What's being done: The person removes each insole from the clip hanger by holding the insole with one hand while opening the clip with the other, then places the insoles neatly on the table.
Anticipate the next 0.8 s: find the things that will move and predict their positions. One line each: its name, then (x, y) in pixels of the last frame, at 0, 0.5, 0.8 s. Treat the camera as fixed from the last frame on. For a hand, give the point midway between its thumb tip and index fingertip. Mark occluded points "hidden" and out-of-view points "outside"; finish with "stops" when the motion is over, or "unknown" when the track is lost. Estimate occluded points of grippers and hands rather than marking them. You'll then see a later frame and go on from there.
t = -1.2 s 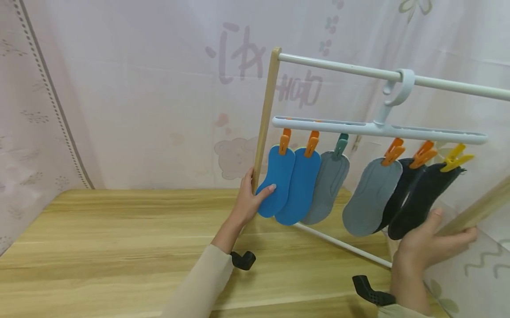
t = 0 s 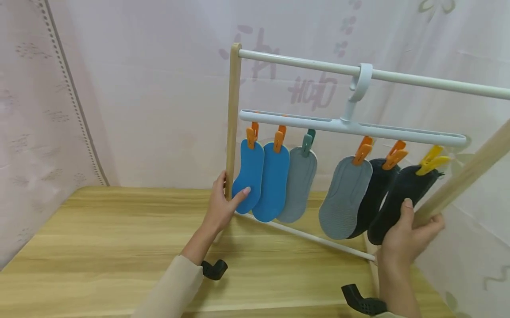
right hand: (428, 201) (446, 209) (448, 215)

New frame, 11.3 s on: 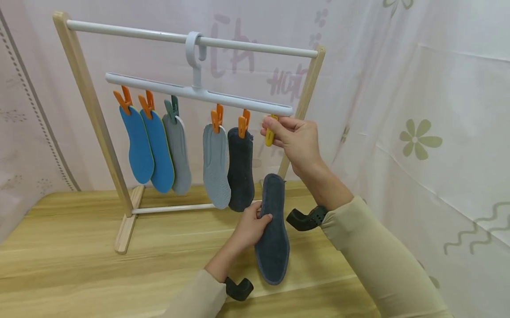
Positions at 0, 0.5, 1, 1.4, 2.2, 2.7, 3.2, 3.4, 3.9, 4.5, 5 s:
left hand: (281, 209) (277, 213) (273, 216) (270, 213) (277, 209) (275, 208) (273, 210) (275, 210) (275, 209) (283, 214) (292, 220)

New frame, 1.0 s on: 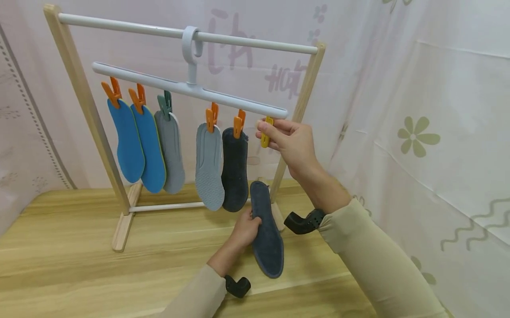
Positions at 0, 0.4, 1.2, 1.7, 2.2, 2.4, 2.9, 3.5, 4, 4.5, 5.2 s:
black insole: (266, 229) (264, 227) (272, 224) (270, 218) (270, 220) (271, 221) (270, 222) (270, 220) (273, 221) stops
left hand: (269, 214) (266, 211) (273, 207) (270, 206) (268, 208) (270, 208) (270, 207) (278, 212) (288, 218) (299, 221) (300, 206)

